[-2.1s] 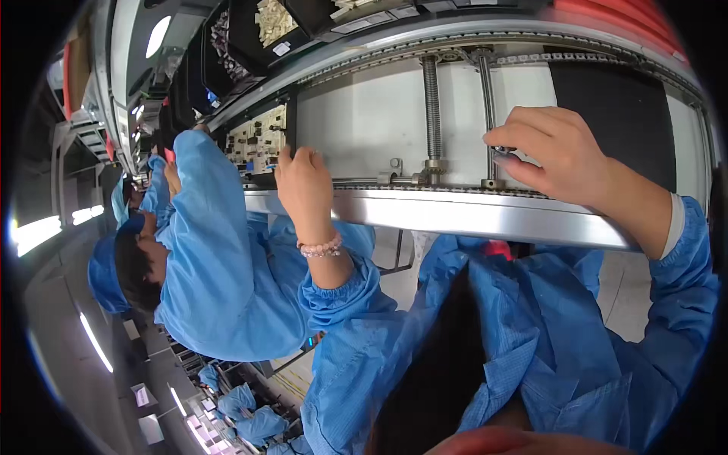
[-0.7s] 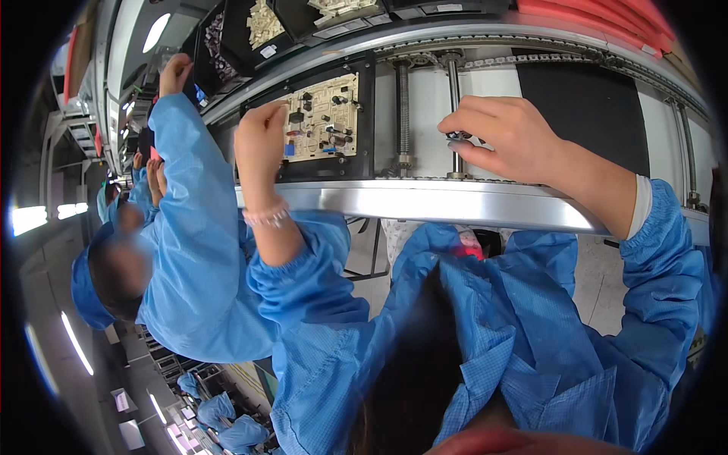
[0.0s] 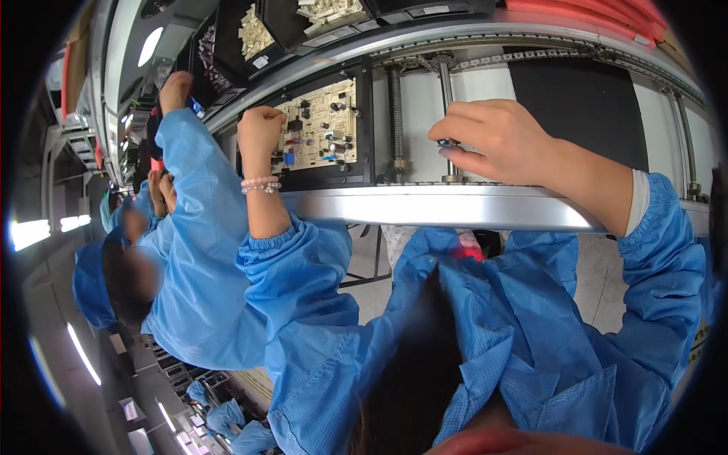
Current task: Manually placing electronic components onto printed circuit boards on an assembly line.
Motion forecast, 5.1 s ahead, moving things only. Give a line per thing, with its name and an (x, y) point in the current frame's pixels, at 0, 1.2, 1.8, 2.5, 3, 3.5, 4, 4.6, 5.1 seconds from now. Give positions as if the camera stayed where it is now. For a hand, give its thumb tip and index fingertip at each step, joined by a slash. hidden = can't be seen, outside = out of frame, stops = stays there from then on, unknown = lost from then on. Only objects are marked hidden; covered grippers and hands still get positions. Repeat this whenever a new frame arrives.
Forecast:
small black and silver choke: (447, 143) (373, 104) hidden hidden hidden hidden hidden hidden hidden
left hand: (281, 117)/(278, 116) (275, 135)/(276, 131) (276, 118)/(281, 112) outside outside outside outside outside outside
right hand: (453, 151)/(441, 136) (368, 119)/(357, 109) (333, 117)/(331, 123) (351, 109)/(340, 101) unknown

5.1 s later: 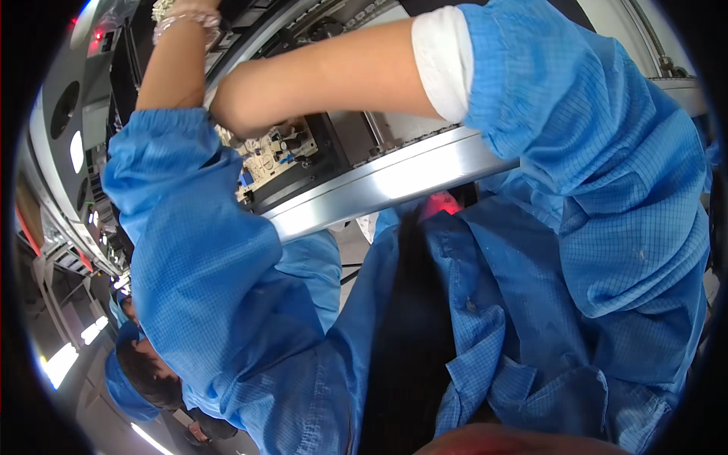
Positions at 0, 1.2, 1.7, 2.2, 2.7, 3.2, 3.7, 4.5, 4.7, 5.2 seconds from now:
yellow and black transformer: hidden hidden hidden hidden hidden (335, 53) (321, 107) (352, 106) (357, 108) (368, 96)
small green disc component: hidden hidden (230, 245) (242, 240) (240, 252) (233, 266) hidden hidden hidden hidden
left hand: outside (230, 285)/(222, 274) (238, 231)/(233, 219) (247, 225)/(244, 219) (249, 221)/(249, 220) (166, 184)/(160, 174) (167, 155)/(160, 143) (167, 171)/(165, 167) (168, 170)/(167, 165) (162, 164)/(158, 155)

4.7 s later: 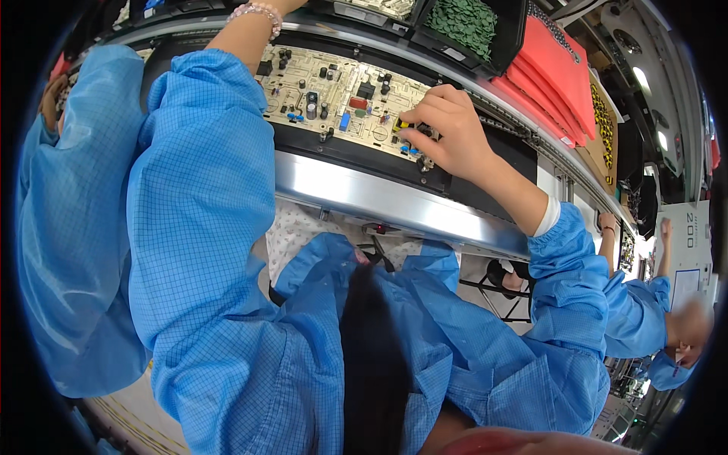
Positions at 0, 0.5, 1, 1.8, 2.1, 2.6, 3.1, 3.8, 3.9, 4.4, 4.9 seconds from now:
yellow and black transformer: (404, 125) (419, 125) stops
small white connector: hidden hidden hidden hidden hidden hidden (372, 16) (349, 30) (349, 29) (357, 30) hidden
left hand: outside outside outside outside outside outside (373, 17)/(367, 9) (355, 23)/(346, 18) (354, 24)/(346, 19) (364, 24)/(358, 19) (520, 51)/(519, 23)
right hand: (408, 135)/(408, 121) (504, 65)/(503, 48) (597, 55)/(600, 44) (605, 60)/(605, 62) (616, 70)/(613, 67) (601, 68)/(600, 65) (550, 111)/(544, 96) (549, 109)/(542, 96) (548, 108)/(541, 96) (547, 112)/(544, 94) (551, 105)/(549, 86)

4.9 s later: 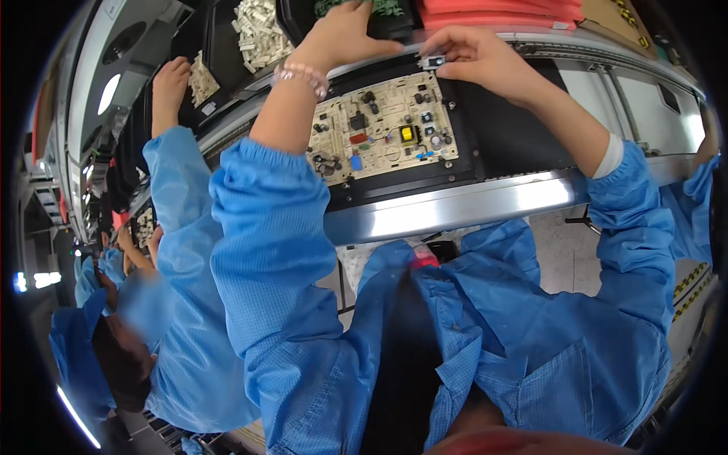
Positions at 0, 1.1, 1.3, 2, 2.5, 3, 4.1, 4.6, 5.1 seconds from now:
small black and silver choke: (431, 63) (306, 172) (300, 176) hidden hidden hidden hidden (365, 130) (365, 130)
small green disc component: hidden hidden hidden (282, 157) (284, 181) (291, 174) (307, 158) (317, 149) (314, 145)
left hand: (383, 36)/(362, 4) (294, 36)/(298, 46) (276, 50)/(285, 41) (271, 172)/(269, 165) (297, 177)/(298, 168) unknown
right hand: (442, 73)/(423, 55) (293, 187)/(284, 182) (288, 193)/(281, 186) (331, 133)/(324, 133) (363, 100)/(359, 100) (365, 96)/(363, 95) (380, 109)/(371, 114) outside (605, 37)/(600, 30)

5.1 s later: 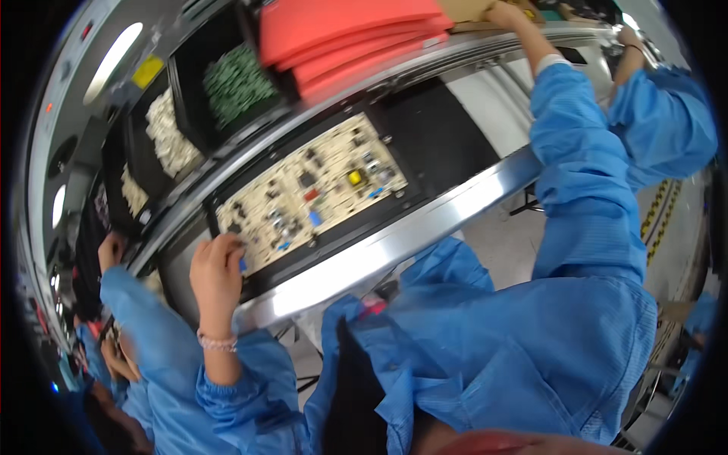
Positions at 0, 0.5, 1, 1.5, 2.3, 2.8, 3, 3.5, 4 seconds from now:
yellow and black transformer: hidden hidden hidden (390, 42) (300, 198) (295, 221) (302, 218) (303, 217) (316, 223)
small green disc component: (243, 241) (239, 245) hidden hidden (254, 263) stops
left hand: (236, 248)/(236, 239) (237, 251)/(237, 242) (167, 202)/(164, 194) (178, 185)/(181, 181) (177, 200)/(178, 194) (173, 228)/(172, 231) (169, 235)/(165, 230) (169, 237)/(166, 230) (181, 246)/(176, 238)
right hand: (494, 25)/(488, 20) outside (520, 8)/outside (369, 47)/(350, 37) (262, 250)/(256, 237) (266, 265)/(257, 251) (268, 263)/(258, 251) (268, 262)/(259, 250) (283, 267)/(274, 258)

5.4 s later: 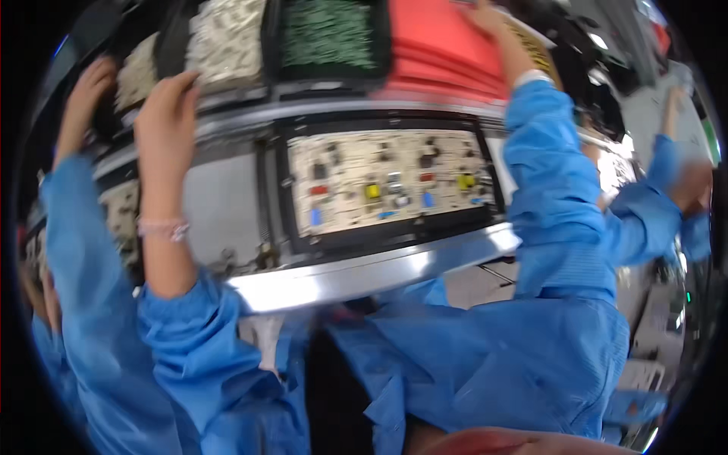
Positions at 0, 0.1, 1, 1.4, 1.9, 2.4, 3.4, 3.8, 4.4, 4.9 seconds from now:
small black and silver choke: hidden hidden hidden hidden hidden outside (478, 230) (474, 231) (465, 228) (449, 231)
small white connector: hidden hidden (142, 178) (162, 158) (165, 157) (168, 157) hidden hidden hidden hidden
left hand: (192, 91)/(191, 78) (177, 106)/(176, 94) (133, 185)/(139, 181) (156, 160)/(157, 155) (155, 159)/(159, 157) (165, 151)/(163, 141) (135, 252)/(126, 254) (122, 242)/(113, 245) (116, 254)/(108, 253) (113, 248)/(106, 254)
right hand: (455, 4)/(464, 0) (457, 7)/outside (498, 15)/(498, 1) (485, 5)/outside (479, 1)/outside outside (480, 244)/(471, 208) (476, 246)/(464, 216) (468, 240)/(456, 222) (453, 244)/(438, 225)

